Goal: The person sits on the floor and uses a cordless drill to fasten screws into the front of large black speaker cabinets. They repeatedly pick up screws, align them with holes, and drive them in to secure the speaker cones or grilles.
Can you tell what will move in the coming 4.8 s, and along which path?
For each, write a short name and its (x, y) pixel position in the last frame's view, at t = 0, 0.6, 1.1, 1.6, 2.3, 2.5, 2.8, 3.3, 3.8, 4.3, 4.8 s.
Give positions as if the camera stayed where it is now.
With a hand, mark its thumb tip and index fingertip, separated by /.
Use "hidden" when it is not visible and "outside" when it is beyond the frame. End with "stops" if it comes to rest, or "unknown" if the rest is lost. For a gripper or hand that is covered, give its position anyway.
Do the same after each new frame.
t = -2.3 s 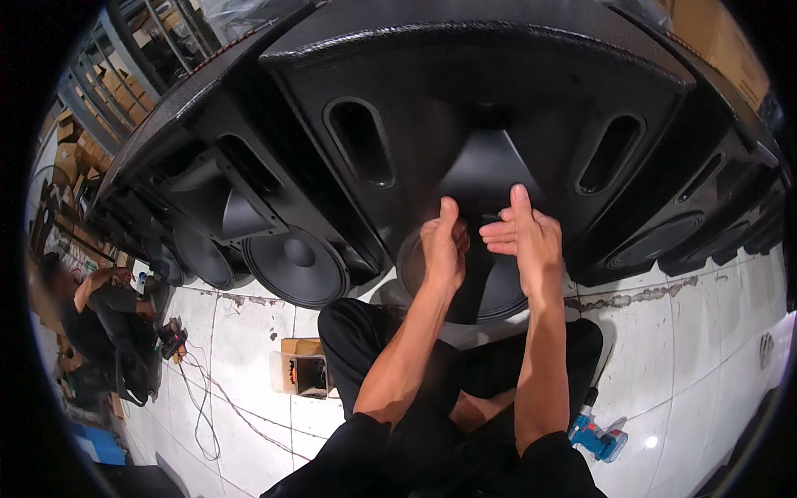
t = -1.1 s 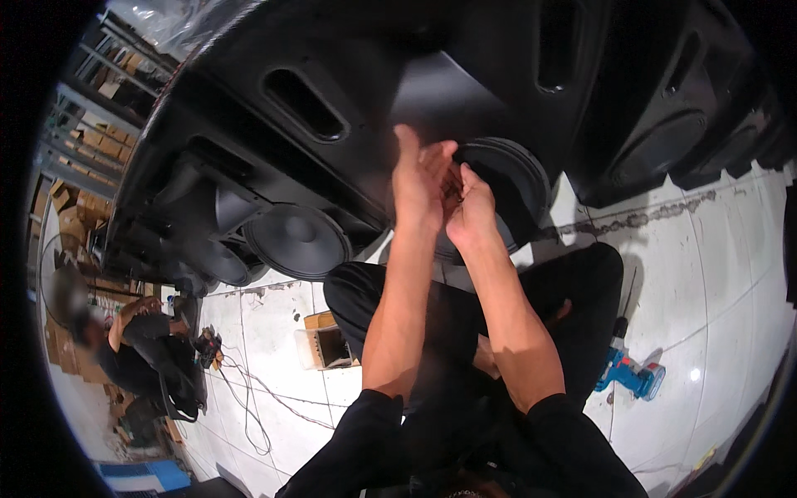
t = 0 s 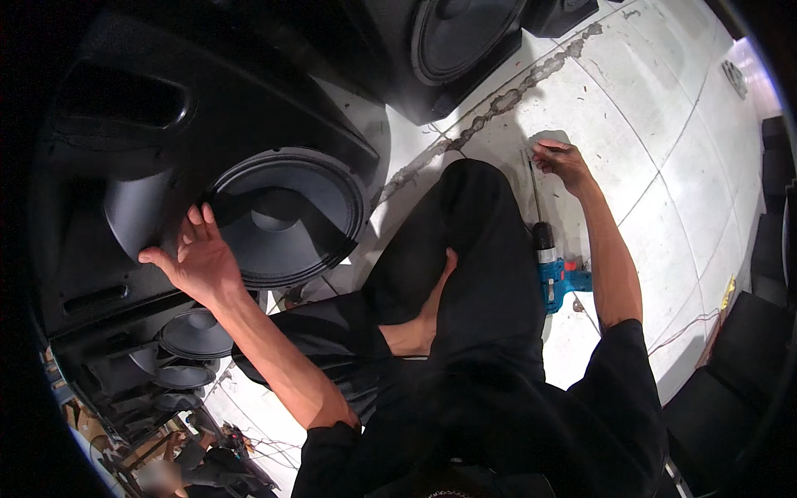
blue cordless drill: (554, 274) (554, 274) (554, 274) (554, 274) (554, 274) (554, 274) (559, 272) (566, 270) (572, 267) (573, 278) (503, 340)
small black screw: (543, 147) (527, 157) (528, 160) (528, 164) hidden hidden hidden hidden hidden hidden (287, 69)
left hand: (142, 261)/(179, 210) (140, 267)/(177, 218) (141, 265)/(178, 216) (139, 266)/(180, 223) (150, 259)/(186, 214) (150, 221)/(200, 185) (176, 203)/(221, 188) (184, 169)/(232, 157) (159, 238)/(189, 192) (151, 245)/(175, 198) (157, 238)/(184, 189)
right hand: (539, 147)/(537, 147) (522, 150)/(520, 152) (520, 152)/(519, 150) (522, 153)/(518, 155) (557, 136)/(553, 136) (494, 178)/(485, 181) (295, 386)/(299, 389) (330, 334)/(325, 315) (582, 285)/(577, 250) (586, 287)/(586, 256) (478, 334)/(480, 310)

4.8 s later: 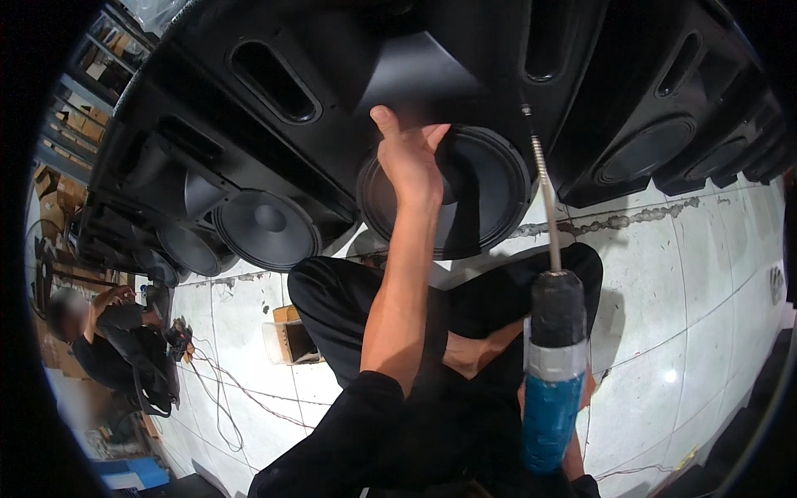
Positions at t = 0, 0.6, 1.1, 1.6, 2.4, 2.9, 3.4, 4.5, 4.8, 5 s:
blue cordless drill: (554, 380) (521, 350) (521, 346) (515, 352) (510, 334) (549, 369) (550, 354) (524, 348) (530, 348) (531, 350)
small black screw: (523, 100) (474, 107) (474, 105) (478, 98) (473, 98) hidden hidden hidden hidden hidden
left hand: (365, 114)/(407, 105) (370, 114)/(417, 108) (365, 116)/(417, 110) (367, 114)/(416, 125) (368, 114)/(413, 128) (367, 115)/(419, 117) (290, 337)/(290, 329) (304, 352)/(305, 340) (301, 347)/(307, 339) (285, 343)/(290, 337)
right hand: (530, 371)/(543, 351) (506, 353)/(525, 323) (496, 340)/(523, 319) (491, 359)/(513, 333) (491, 341)/(535, 303) (551, 351)/(579, 326) (549, 383)/(539, 351) (520, 372)/(512, 330) (528, 353)/(512, 334) (540, 352)/(512, 337)

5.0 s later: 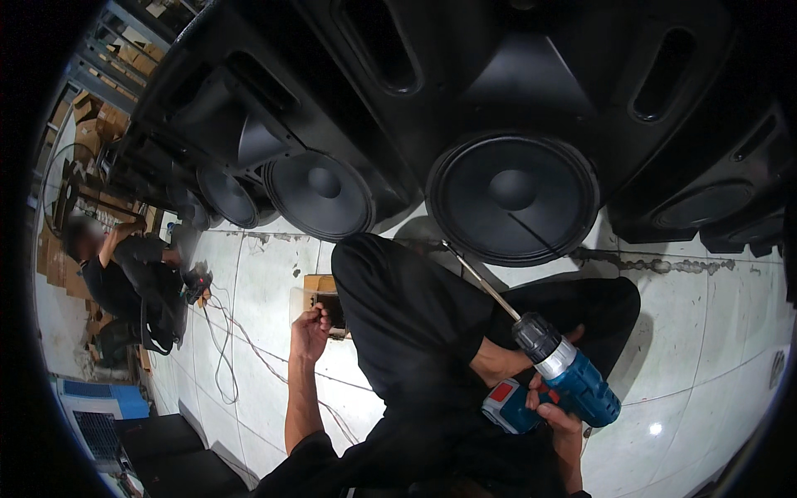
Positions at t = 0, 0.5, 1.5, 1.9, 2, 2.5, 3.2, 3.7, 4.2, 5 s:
blue cordless drill: (565, 375) (583, 386) (613, 386) (587, 380) (580, 379) (575, 383) (588, 373) (595, 367) (617, 344) (581, 383)
small black screw: hidden (450, 225) (540, 206) (599, 114) (600, 113) (600, 112) (600, 105) (598, 106) hidden hidden
left hand: (315, 311)/(321, 306) (429, 237)/(445, 224) (544, 190)/(544, 202) (605, 124)/(620, 135) (604, 121)/(619, 133) (602, 120)/(616, 134) (545, 133)/(517, 154) (539, 144)/(512, 157) (532, 141)/(517, 158) (477, 226)/(490, 220)
right hand: (571, 378)/(548, 357) (558, 414)/(563, 375) (583, 408)/(577, 375) (573, 378)/(607, 370) (564, 379)/(600, 367) (553, 394)/(595, 370) (559, 384)/(604, 364) (578, 369)/(617, 353) (605, 350)/(647, 325) (550, 399)/(592, 372)

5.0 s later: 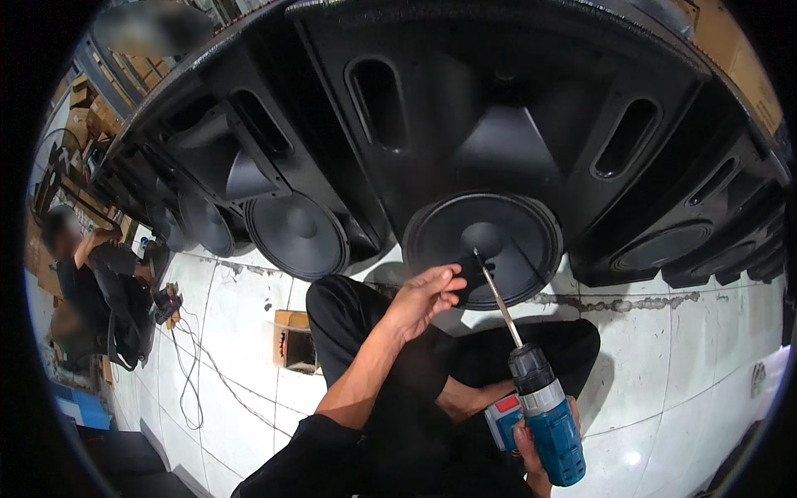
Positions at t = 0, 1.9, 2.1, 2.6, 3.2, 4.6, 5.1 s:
blue cordless drill: (544, 415) (517, 419) (504, 415) (478, 400) (467, 393) (464, 388) (473, 402)
small black screw: hidden (439, 235) (444, 218) (466, 177) (465, 175) (473, 173) hidden
left hand: (445, 275)/(457, 269) (428, 224)/(451, 222) (431, 211)/(455, 206) (457, 179)/(488, 178) (456, 176)/(483, 177) (459, 200)/(466, 201) (424, 208)/(426, 209)
right hand: (515, 430)/(555, 405) (484, 425)/(537, 407) (472, 426)/(515, 412) (451, 414)/(490, 397) (444, 402)/(484, 387) (435, 401)/(478, 376) (480, 406)/(485, 399)

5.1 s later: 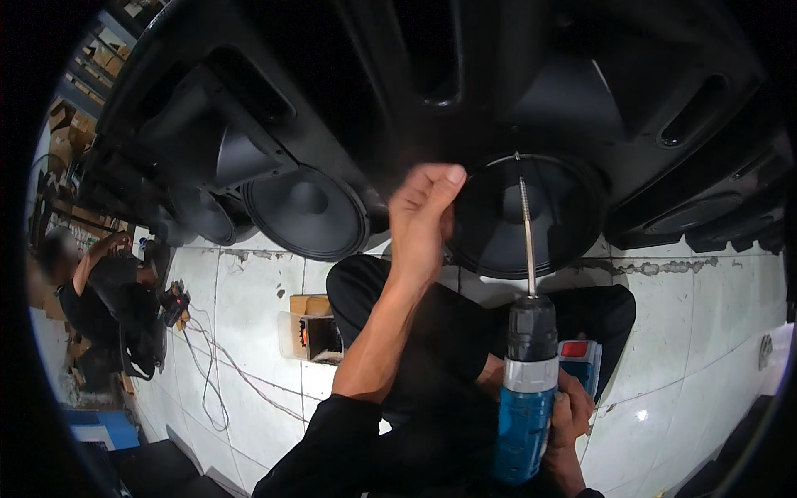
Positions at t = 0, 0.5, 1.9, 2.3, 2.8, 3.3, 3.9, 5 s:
blue cordless drill: (529, 391) (556, 384) (549, 400) (557, 394) (567, 398) (583, 396) (497, 396) (488, 395)
small black screw: hidden hidden (453, 239) (453, 227) (452, 240) (447, 246) (481, 116) (484, 108)
left hand: (465, 172)/(465, 173) (478, 105)/(427, 104) (440, 241)/(447, 236) (442, 220)/(460, 227) (455, 230)/(451, 235) (449, 239)/(445, 238) (471, 121)/(508, 126) (490, 165)/(511, 162)
right hand: (534, 393)/(544, 388) (545, 400)/(583, 376) (522, 410)/(560, 387) (518, 423)/(572, 380) (534, 416)/(578, 377) (545, 409)/(596, 372) (466, 411)/(524, 394) (454, 412)/(520, 391)

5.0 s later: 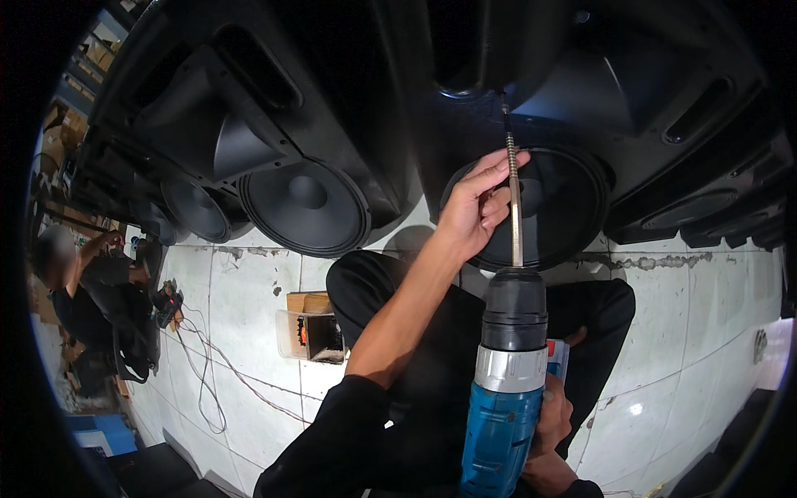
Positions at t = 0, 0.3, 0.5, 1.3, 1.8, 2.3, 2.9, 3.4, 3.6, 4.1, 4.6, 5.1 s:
blue cordless drill: (508, 388) (507, 383) (504, 381) (516, 404) (597, 404) (618, 400) (642, 381) (652, 364) (672, 364) (689, 365) (644, 376) (671, 376)
small black screw: hidden hidden hidden hidden (563, 167) (624, 177) (665, 131) (690, 77) (703, 78) (712, 76) (635, 48) (662, 55)
left hand: (502, 158)/(520, 156) (511, 161)/(529, 148) (511, 167)/(529, 150) (494, 234)/(506, 216) (559, 161)/(566, 149) (615, 155)/(624, 153) (658, 106)/(669, 117) (683, 63)/(702, 86) (680, 62)/(699, 84) (684, 62)/(697, 90) unknown
right hand: (471, 407)/(544, 382) (469, 405)/(542, 381) (466, 406)/(539, 379) (515, 411)/(527, 413) (572, 407)/(626, 389) (600, 402)/(639, 379) (595, 399)/(645, 367) (620, 380)/(678, 361) (652, 378)/(692, 360) (671, 392)/(706, 362) (678, 397)/(677, 363) (693, 396)/(691, 353)

